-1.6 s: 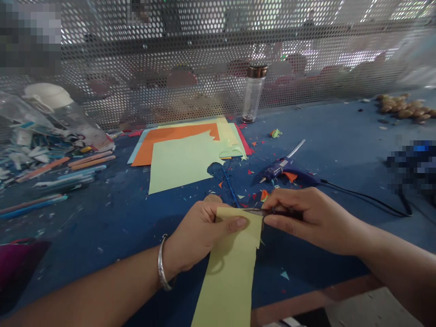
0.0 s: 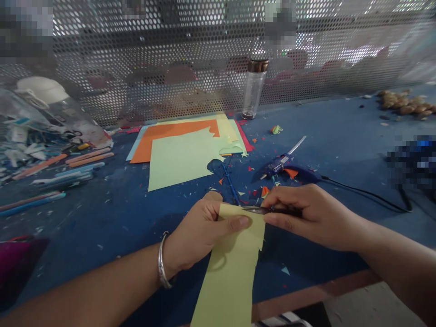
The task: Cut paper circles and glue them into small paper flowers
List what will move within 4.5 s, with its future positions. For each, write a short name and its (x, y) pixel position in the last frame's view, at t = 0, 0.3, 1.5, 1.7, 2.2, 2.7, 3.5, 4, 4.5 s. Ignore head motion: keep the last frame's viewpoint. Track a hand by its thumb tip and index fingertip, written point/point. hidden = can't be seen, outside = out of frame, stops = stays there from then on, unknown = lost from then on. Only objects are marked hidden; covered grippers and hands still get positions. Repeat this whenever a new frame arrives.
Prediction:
long yellow paper piece: (230, 266) (230, 268) (225, 271) (226, 269) (231, 270) (233, 272) (236, 275) stops
small dark metal snips: (271, 211) (270, 212) (265, 206) (265, 205) (264, 206) (264, 207) (264, 211) stops
left hand: (255, 221)/(254, 233) (255, 223)/(253, 236) (243, 213)/(245, 221) stops
right hand: (263, 220)/(265, 218) (263, 220)/(264, 219) (254, 214)/(257, 215) (253, 213)/(257, 215) (253, 213)/(257, 216) (253, 215)/(257, 215) (255, 219)/(259, 219) stops

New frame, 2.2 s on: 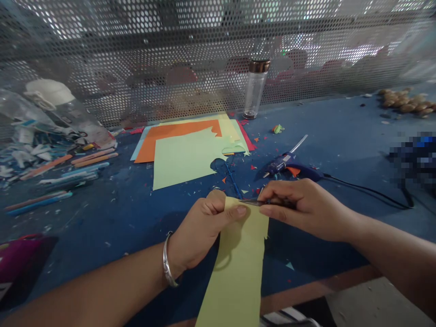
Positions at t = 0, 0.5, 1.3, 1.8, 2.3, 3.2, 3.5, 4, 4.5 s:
long yellow paper piece: (238, 263) (240, 265) (244, 268) (246, 269) (246, 269) (248, 271) (248, 270) (243, 270) (242, 270)
small dark metal snips: (268, 203) (268, 204) (269, 207) (268, 207) (268, 208) (266, 210) stops
right hand: (258, 209)/(262, 212) (258, 211)/(262, 211) (260, 215)/(264, 215) (258, 214)/(263, 216) (259, 215)/(264, 217) (258, 217)/(262, 218) stops

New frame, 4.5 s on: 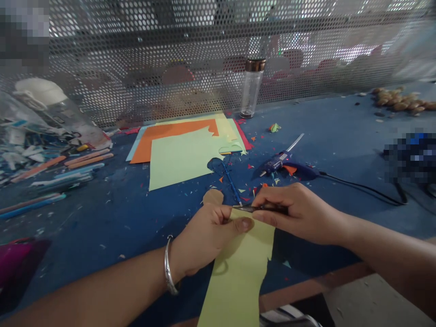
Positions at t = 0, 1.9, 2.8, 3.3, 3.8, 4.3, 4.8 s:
long yellow paper piece: (238, 270) (189, 243) stops
small dark metal snips: (260, 209) (284, 193) (278, 194) (268, 216) (283, 229) stops
thin yellow paper sliver: hidden hidden (245, 185) (258, 190) (273, 197) (269, 197) (272, 200)
left hand: (262, 221)/(257, 236) (334, 261)/(323, 257) (246, 190)/(235, 181) (257, 196)/(247, 184) (274, 209)/(262, 198) (272, 206)/(257, 193) (273, 210)/(260, 199)
right hand: (253, 219)/(258, 218) (268, 197)/(271, 191) (263, 198)/(267, 193) (262, 225)/(275, 217) (273, 205)/(267, 203) (272, 200)/(270, 206) (279, 188)/(275, 203)

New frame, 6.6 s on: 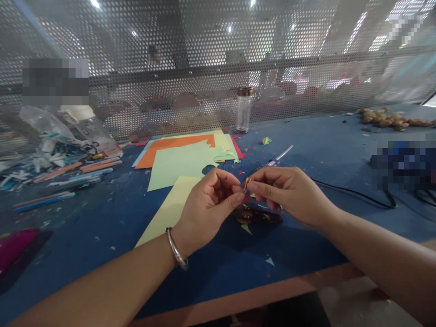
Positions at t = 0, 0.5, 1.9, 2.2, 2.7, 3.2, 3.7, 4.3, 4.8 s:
thin yellow paper sliver: (246, 185) (246, 187) (243, 191) (241, 188) (244, 190) (244, 193) (244, 193) (244, 193) (246, 197)
left hand: (247, 194)/(236, 189) (248, 196)/(239, 189) (250, 197)/(235, 181) (246, 193)/(232, 185) (249, 197)/(238, 195) (248, 198)/(241, 195) (247, 199)/(238, 189) (247, 198)/(238, 190) (250, 203)/(239, 191)
right hand: (244, 186)/(246, 191) (245, 189)/(250, 194) (244, 190)/(246, 196) (244, 190)/(245, 193) (245, 190)/(247, 195) (246, 193)/(246, 195) (242, 196)/(246, 198) (243, 191)/(246, 193) (242, 191)/(248, 196)

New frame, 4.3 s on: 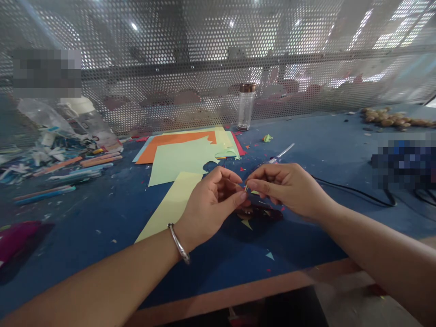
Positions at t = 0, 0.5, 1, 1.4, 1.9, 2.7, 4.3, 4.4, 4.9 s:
thin yellow paper sliver: (246, 188) (247, 192) (247, 192) (244, 189) (204, 162) (213, 163) (218, 165) (216, 164) (214, 169)
thin blue stick: hidden hidden hidden hidden (223, 184) (223, 184) hidden hidden (222, 158)
left hand: (249, 193)/(240, 185) (252, 198)/(241, 186) (250, 199)/(241, 186) (248, 194)/(236, 182) (214, 163)/(202, 158) (217, 168)/(207, 161) (222, 171)/(211, 163) (220, 169)/(208, 160) (218, 172)/(214, 170)
right hand: (245, 186)/(247, 189) (245, 186)/(250, 191) (245, 188)/(252, 192) (245, 185)/(249, 193) (244, 171)/(244, 173) (286, 170)/(293, 173) (217, 182)/(218, 174) (222, 183)/(221, 177) (237, 174)/(235, 171)

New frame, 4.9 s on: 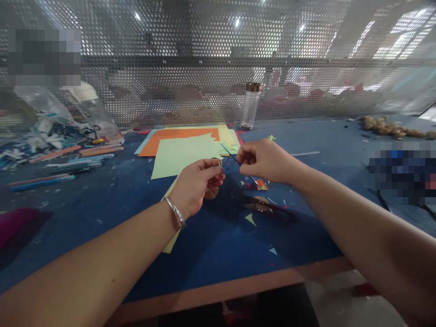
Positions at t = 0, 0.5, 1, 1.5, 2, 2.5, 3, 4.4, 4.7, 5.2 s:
thin yellow paper sliver: (221, 164) (226, 171) (224, 173) (226, 182) (227, 185) (227, 179) (226, 178) (225, 175) stops
thin blue stick: (230, 153) (230, 169) (229, 173) (232, 176) (233, 177) (233, 176) (233, 176) (235, 175) stops
left hand: (226, 168)/(221, 165) (231, 173)/(225, 176) (233, 160)/(223, 180) (240, 174)/(227, 180) (240, 183)/(229, 176) (235, 167)/(230, 170) (233, 178)/(229, 171) (232, 174)/(228, 167) (231, 171)/(228, 165) (226, 173)/(223, 161)
right hand: (243, 171)/(241, 167) (242, 178)/(240, 176) (241, 180)/(242, 181) (243, 181)/(244, 182) (240, 181)/(243, 183) (242, 178)/(246, 181) (241, 180)/(245, 181) (243, 177)/(252, 181) (244, 177)/(251, 181) (247, 175)/(256, 179)

